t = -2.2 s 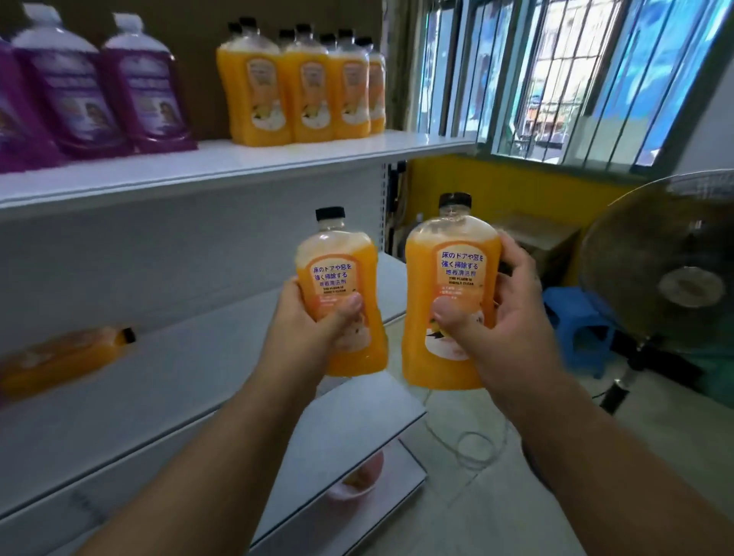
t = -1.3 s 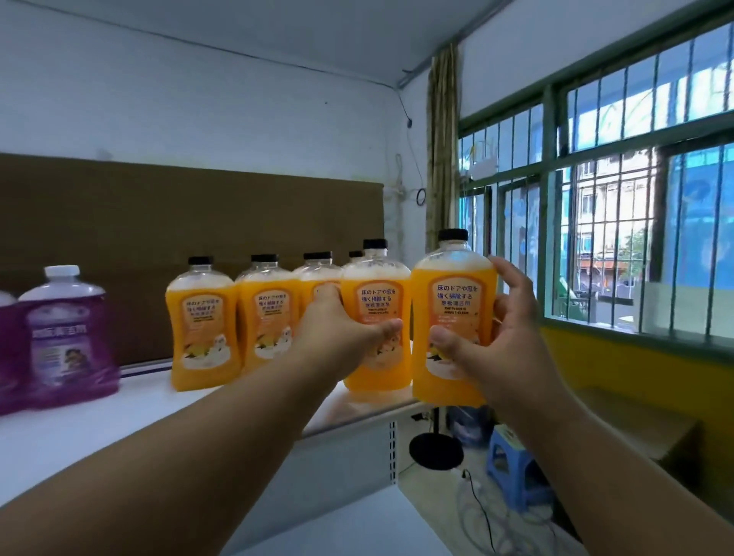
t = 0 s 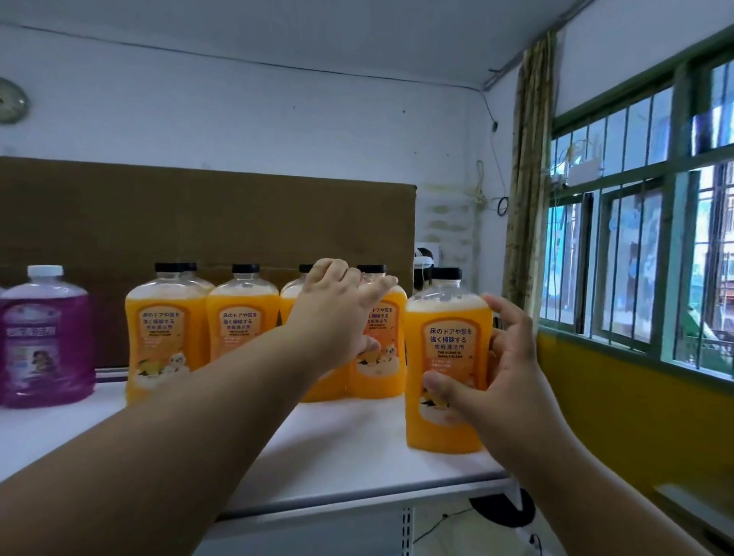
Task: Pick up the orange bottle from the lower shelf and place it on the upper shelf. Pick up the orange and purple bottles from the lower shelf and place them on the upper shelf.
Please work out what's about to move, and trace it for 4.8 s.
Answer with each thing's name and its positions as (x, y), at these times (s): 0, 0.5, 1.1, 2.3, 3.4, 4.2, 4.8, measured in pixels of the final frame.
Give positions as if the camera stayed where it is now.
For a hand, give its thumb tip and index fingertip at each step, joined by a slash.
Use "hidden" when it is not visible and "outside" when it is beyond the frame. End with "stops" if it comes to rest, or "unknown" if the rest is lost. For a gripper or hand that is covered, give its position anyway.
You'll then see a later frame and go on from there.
orange bottle with black cap: (447, 365) (442, 363) (256, 364) (140, 354) hidden hidden hidden
left hand: (386, 339)/(393, 268) (390, 341)/(391, 265) (182, 449)/(185, 401) (103, 450)/(118, 412) outside outside unknown
right hand: (427, 385)/(485, 296) (413, 379)/(470, 288) (220, 376)/(276, 282) (100, 365)/(175, 280) outside outside outside

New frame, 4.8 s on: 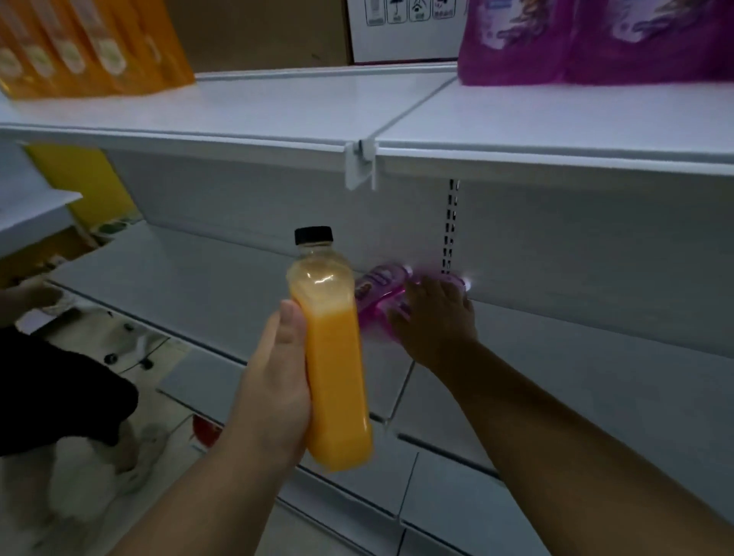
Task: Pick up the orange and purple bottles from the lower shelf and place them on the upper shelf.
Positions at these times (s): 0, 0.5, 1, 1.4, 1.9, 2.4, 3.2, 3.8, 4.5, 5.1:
orange bottle with black cap: (330, 355) (255, 300) (254, 342) outside hidden hidden hidden hidden hidden hidden
purple bottle with white cap: (398, 312) (429, 348) (437, 348) outside hidden hidden hidden hidden hidden hidden
left hand: (296, 308)/(332, 318) (263, 268)/(321, 300) (270, 296)/(328, 318) (461, 515)/(491, 431) unknown
right hand: (389, 307)/(408, 281) (385, 345)/(441, 309) (378, 358)/(466, 298) outside unknown

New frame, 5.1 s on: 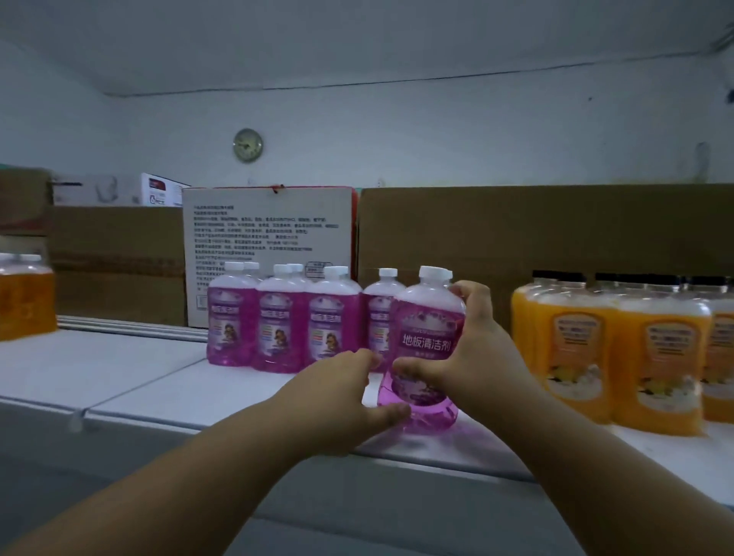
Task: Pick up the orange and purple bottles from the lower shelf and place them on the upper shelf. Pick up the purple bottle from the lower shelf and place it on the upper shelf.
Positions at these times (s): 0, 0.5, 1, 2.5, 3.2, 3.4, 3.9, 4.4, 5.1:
purple bottle with white cap: (424, 353) (384, 341) (387, 332) hidden hidden hidden (383, 327) stops
purple bottle with white cap: (179, 508) (179, 508) (179, 508) (179, 508) (152, 538) outside outside (454, 411) (461, 353)
left hand: (413, 410)/(386, 367) (368, 402)/(353, 380) (365, 401)/(346, 383) outside outside/(91, 521) outside outside (388, 542)/(400, 417) (453, 409)/(427, 393)
right hand: (389, 366)/(442, 285) (369, 367)/(394, 282) (371, 350)/(405, 276) outside/(60, 512) (67, 549)/(134, 510) outside/(140, 512) outside (345, 441)/(415, 260) (439, 358)/(465, 293)

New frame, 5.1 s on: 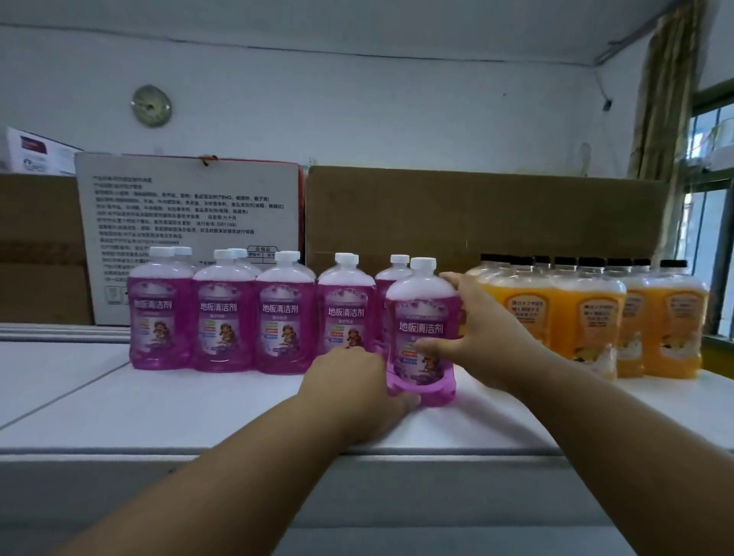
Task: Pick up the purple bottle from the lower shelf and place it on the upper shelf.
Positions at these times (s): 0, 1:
purple bottle with white cap: (421, 336) (405, 320)
left hand: (427, 393)/(395, 379) (405, 388)/(377, 367)
right hand: (412, 344)/(431, 278) (402, 324)/(425, 283)

